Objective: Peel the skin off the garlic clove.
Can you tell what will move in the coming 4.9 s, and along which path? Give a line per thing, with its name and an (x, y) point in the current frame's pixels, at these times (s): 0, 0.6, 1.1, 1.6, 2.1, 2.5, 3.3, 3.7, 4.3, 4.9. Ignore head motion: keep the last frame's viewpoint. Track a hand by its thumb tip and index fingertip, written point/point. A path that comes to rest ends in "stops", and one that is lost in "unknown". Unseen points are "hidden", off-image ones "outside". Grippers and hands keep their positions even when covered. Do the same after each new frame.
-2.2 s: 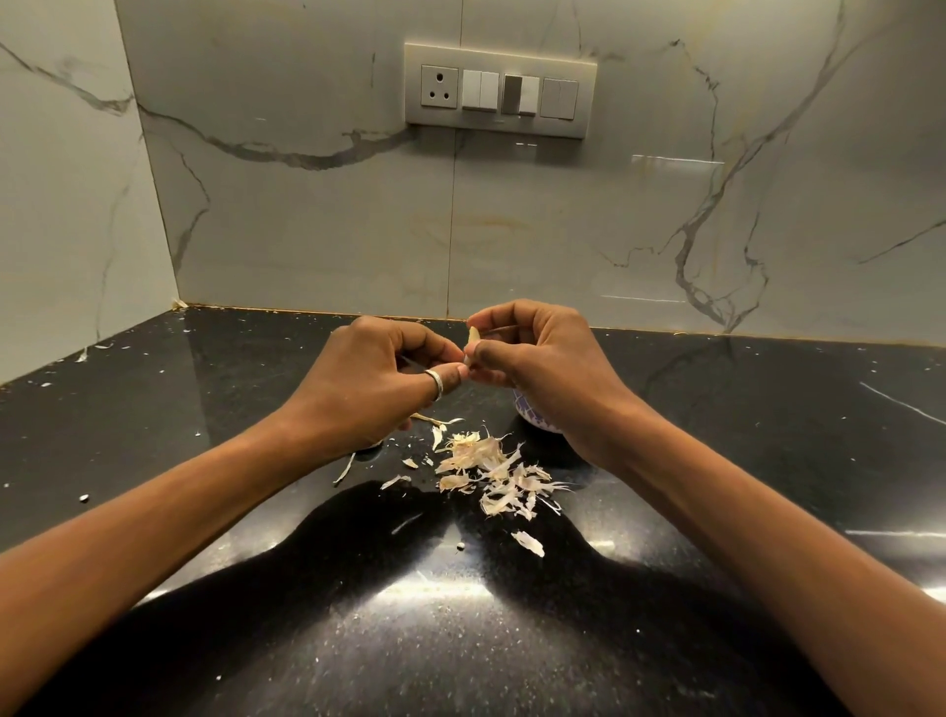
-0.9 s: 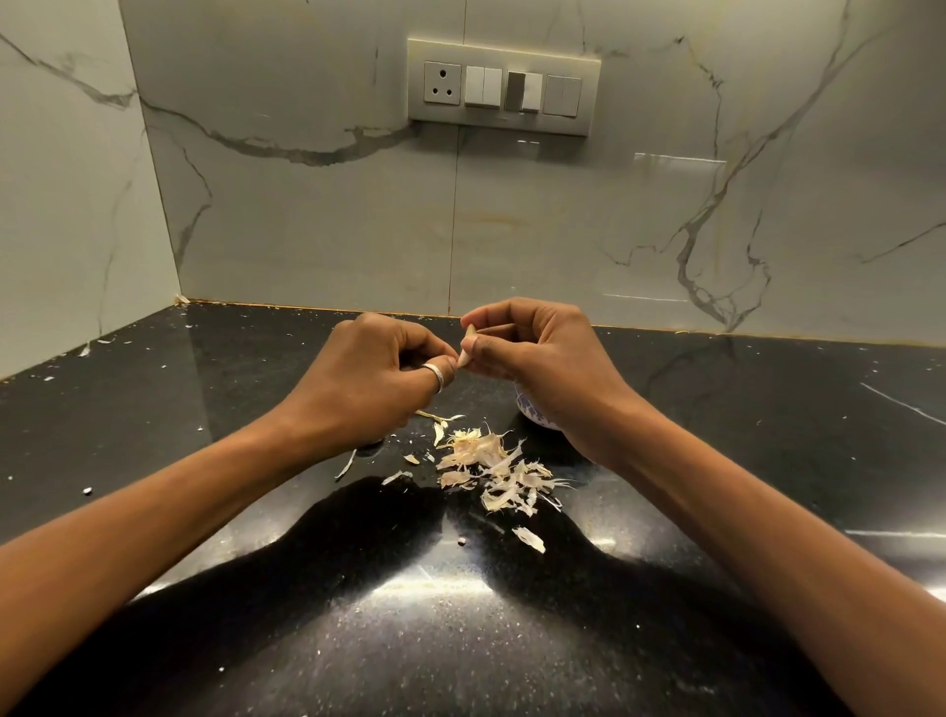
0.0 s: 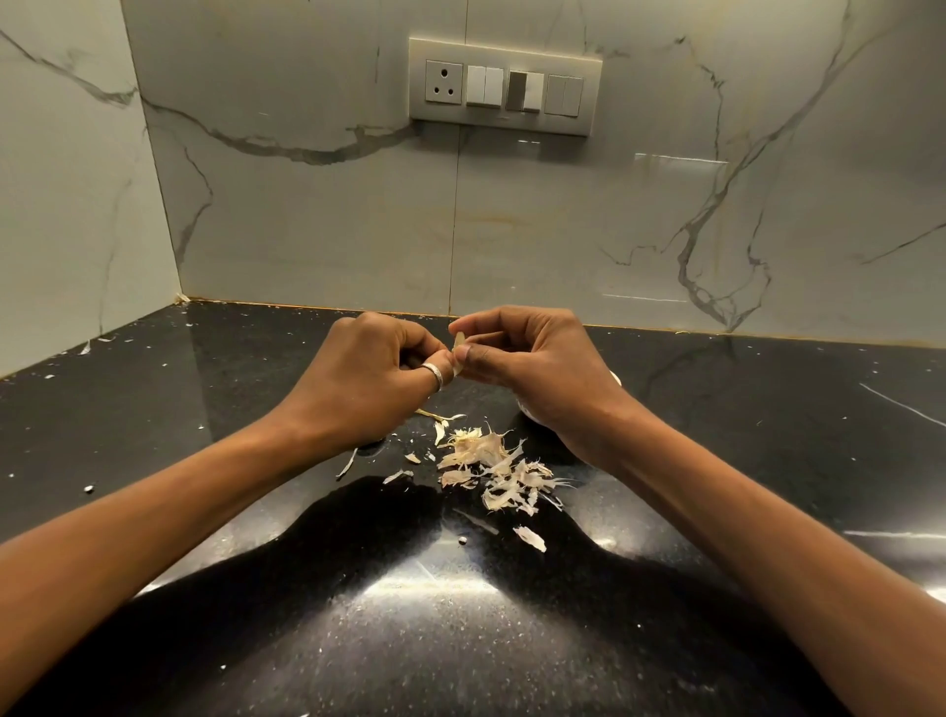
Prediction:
left hand: (459, 352)/(452, 367) (460, 355)/(456, 344) (466, 356)/(456, 350) (459, 347)/(452, 347) (447, 341)/(449, 351) (445, 345)/(450, 355) (446, 351)/(449, 358) (440, 351)/(443, 360) (446, 359)/(452, 372) (440, 360)/(441, 376)
right hand: (463, 355)/(454, 333) (467, 350)/(454, 335) (469, 348)/(455, 336) (466, 352)/(455, 336) (461, 359)/(444, 336) (457, 362)/(441, 337) (458, 366)/(448, 346) (465, 368)/(447, 355) (476, 370)/(461, 363) (470, 367)/(452, 327)

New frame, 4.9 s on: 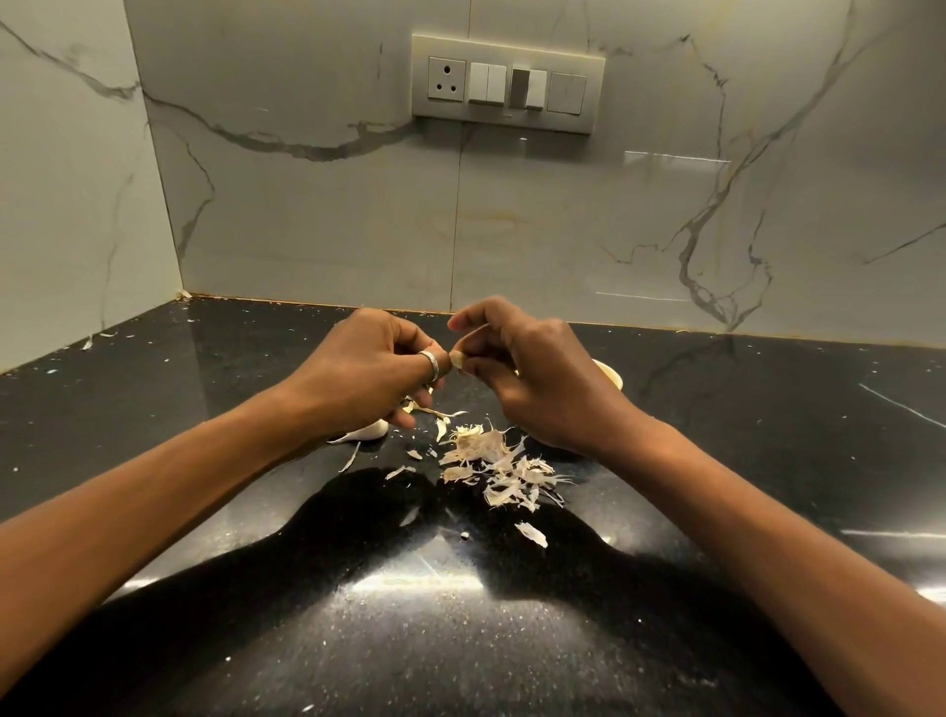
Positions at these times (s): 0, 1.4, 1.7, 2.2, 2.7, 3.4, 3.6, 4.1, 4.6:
left hand: (442, 357)/(443, 373) (460, 343)/(459, 339) (457, 345)/(457, 340) (460, 353)/(446, 347) (459, 360)/(445, 356) (451, 351)/(451, 337) (453, 353)/(453, 339) (454, 354)/(445, 346) (458, 353)/(451, 339)
right hand: (472, 364)/(454, 324) (473, 360)/(460, 325) (472, 362)/(457, 334) (464, 362)/(442, 349) stops

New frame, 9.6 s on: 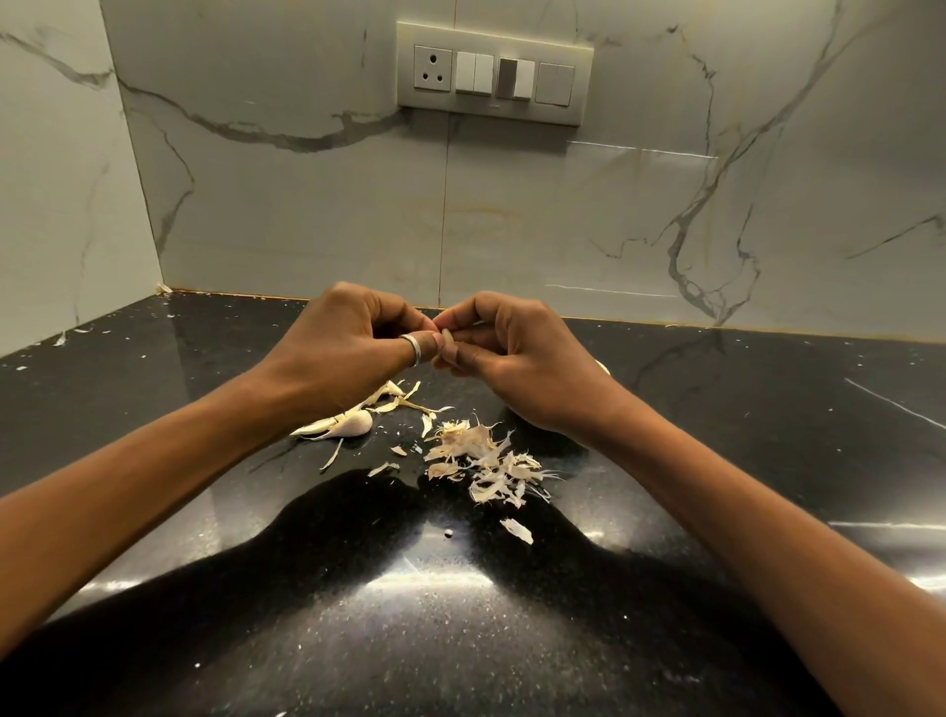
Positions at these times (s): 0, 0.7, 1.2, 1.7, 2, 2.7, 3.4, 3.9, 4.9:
left hand: (445, 339)/(443, 345) (442, 339)/(443, 345) (445, 338)/(445, 339) (446, 336)/(445, 336) (443, 335)/(445, 337) (452, 336)/(449, 335) (444, 332)/(443, 332) (444, 331)/(448, 328) (448, 326)/(453, 327)
right hand: (448, 355)/(438, 331) (447, 351)/(437, 334) (448, 348)/(441, 333) (448, 348)/(439, 330) (456, 347)/(442, 328) (452, 342)/(450, 328) stops

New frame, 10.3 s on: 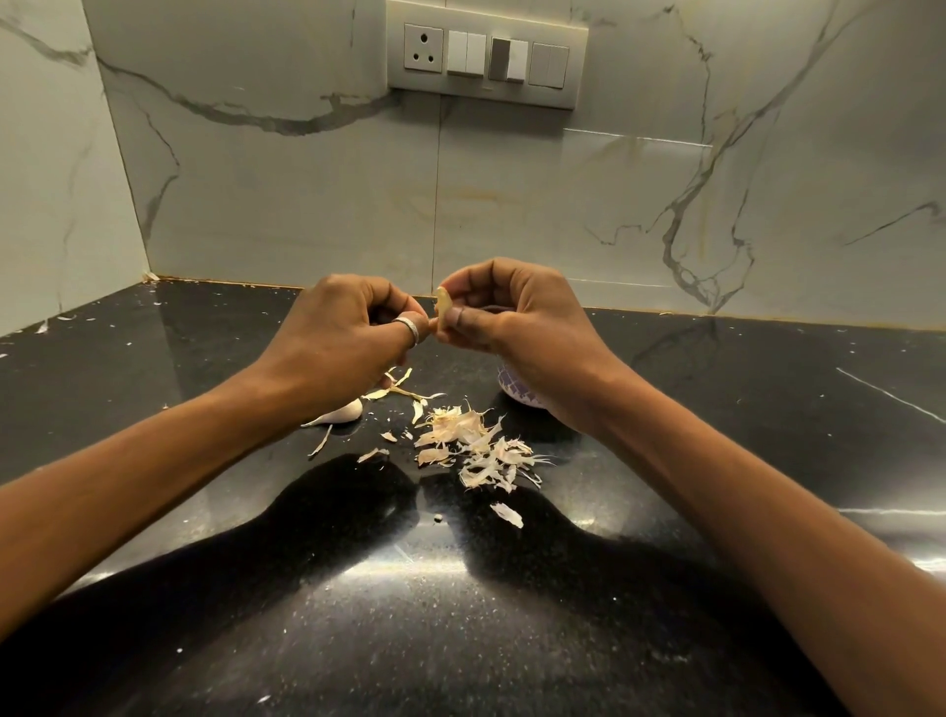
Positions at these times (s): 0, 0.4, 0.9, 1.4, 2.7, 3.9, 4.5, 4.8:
left hand: (422, 316)/(421, 325) (437, 319)/(437, 317) (438, 320)/(434, 321) (423, 319)/(428, 333) (425, 328)/(432, 325) (433, 317)/(419, 337) (439, 326)/(432, 327) (432, 324)/(430, 326)
right hand: (454, 324)/(447, 299) (466, 312)/(449, 285) (460, 314)/(449, 294) (457, 317)/(441, 291) (457, 318)/(443, 300) (467, 310)/(455, 292) (451, 321)/(440, 304) (443, 320)/(435, 310)

